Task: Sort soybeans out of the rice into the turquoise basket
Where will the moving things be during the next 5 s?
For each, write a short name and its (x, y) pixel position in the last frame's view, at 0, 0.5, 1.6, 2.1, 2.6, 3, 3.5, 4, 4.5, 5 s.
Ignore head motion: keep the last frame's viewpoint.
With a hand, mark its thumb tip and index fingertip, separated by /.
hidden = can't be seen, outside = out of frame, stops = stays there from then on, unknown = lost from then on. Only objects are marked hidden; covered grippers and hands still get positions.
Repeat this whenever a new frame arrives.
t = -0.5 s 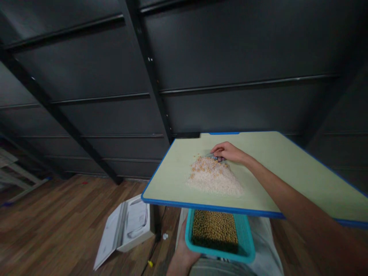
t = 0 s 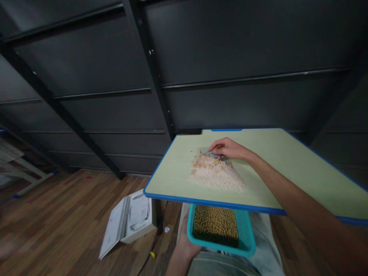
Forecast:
clear plastic protractor: (212, 155) (213, 159) (217, 147) (212, 154) (211, 153) (211, 155) (210, 160) (210, 163) (211, 160) (209, 159)
right hand: (213, 153)/(210, 153) (212, 155)/(208, 156) (219, 143)/(214, 141) (215, 150)/(210, 150) (215, 152)/(209, 153) (212, 152)/(208, 154) (210, 155)/(206, 157) (210, 157)/(206, 159) (210, 155)/(206, 157) (210, 154)/(206, 155)

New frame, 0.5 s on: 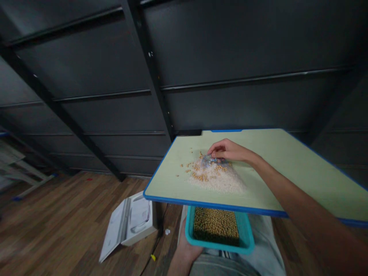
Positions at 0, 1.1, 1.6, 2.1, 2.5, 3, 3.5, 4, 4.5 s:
clear plastic protractor: (213, 160) (217, 148) (212, 155) (211, 155) (211, 157) (211, 161) (210, 165) (211, 161) (210, 160)
right hand: (212, 157)/(208, 157) (219, 144)/(214, 142) (215, 151)/(210, 152) (215, 153)/(209, 154) (212, 153)/(208, 155) (210, 156)/(206, 158) (210, 158)/(206, 160) (210, 157)/(206, 158) (210, 155)/(206, 156)

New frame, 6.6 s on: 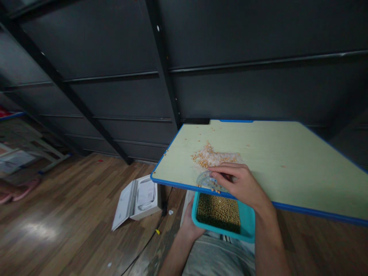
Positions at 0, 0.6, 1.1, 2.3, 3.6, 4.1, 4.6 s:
clear plastic protractor: (209, 180) (208, 180) (208, 181) (215, 167) (207, 182) (210, 174) (216, 164)
left hand: (202, 196)/(210, 192) (201, 195)/(211, 191) (202, 195)/(211, 191) (201, 195)/(209, 199) (202, 196)/(212, 191) (200, 196)/(211, 193) (202, 197)/(209, 201)
right hand: (215, 175)/(207, 172) (214, 176)/(206, 172) (213, 176)/(204, 172) (221, 165)/(212, 161) (212, 177)/(203, 174) (215, 170)/(207, 166) (224, 162)/(216, 157)

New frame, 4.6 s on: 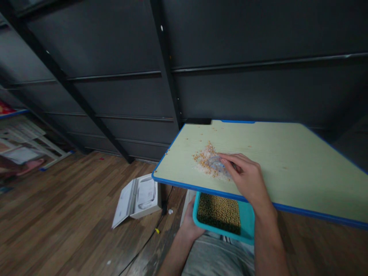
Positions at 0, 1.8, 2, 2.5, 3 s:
clear plastic protractor: (218, 164) (209, 178) (209, 181) (212, 171) (219, 163)
left hand: (203, 196)/(210, 201) (203, 195)/(212, 190) (203, 195)/(212, 191) (203, 197)/(212, 196) (202, 197)/(208, 201)
right hand: (225, 162)/(217, 157) (214, 174)/(206, 172) (214, 176)/(205, 173) (218, 168)/(210, 164) (226, 160)/(219, 155)

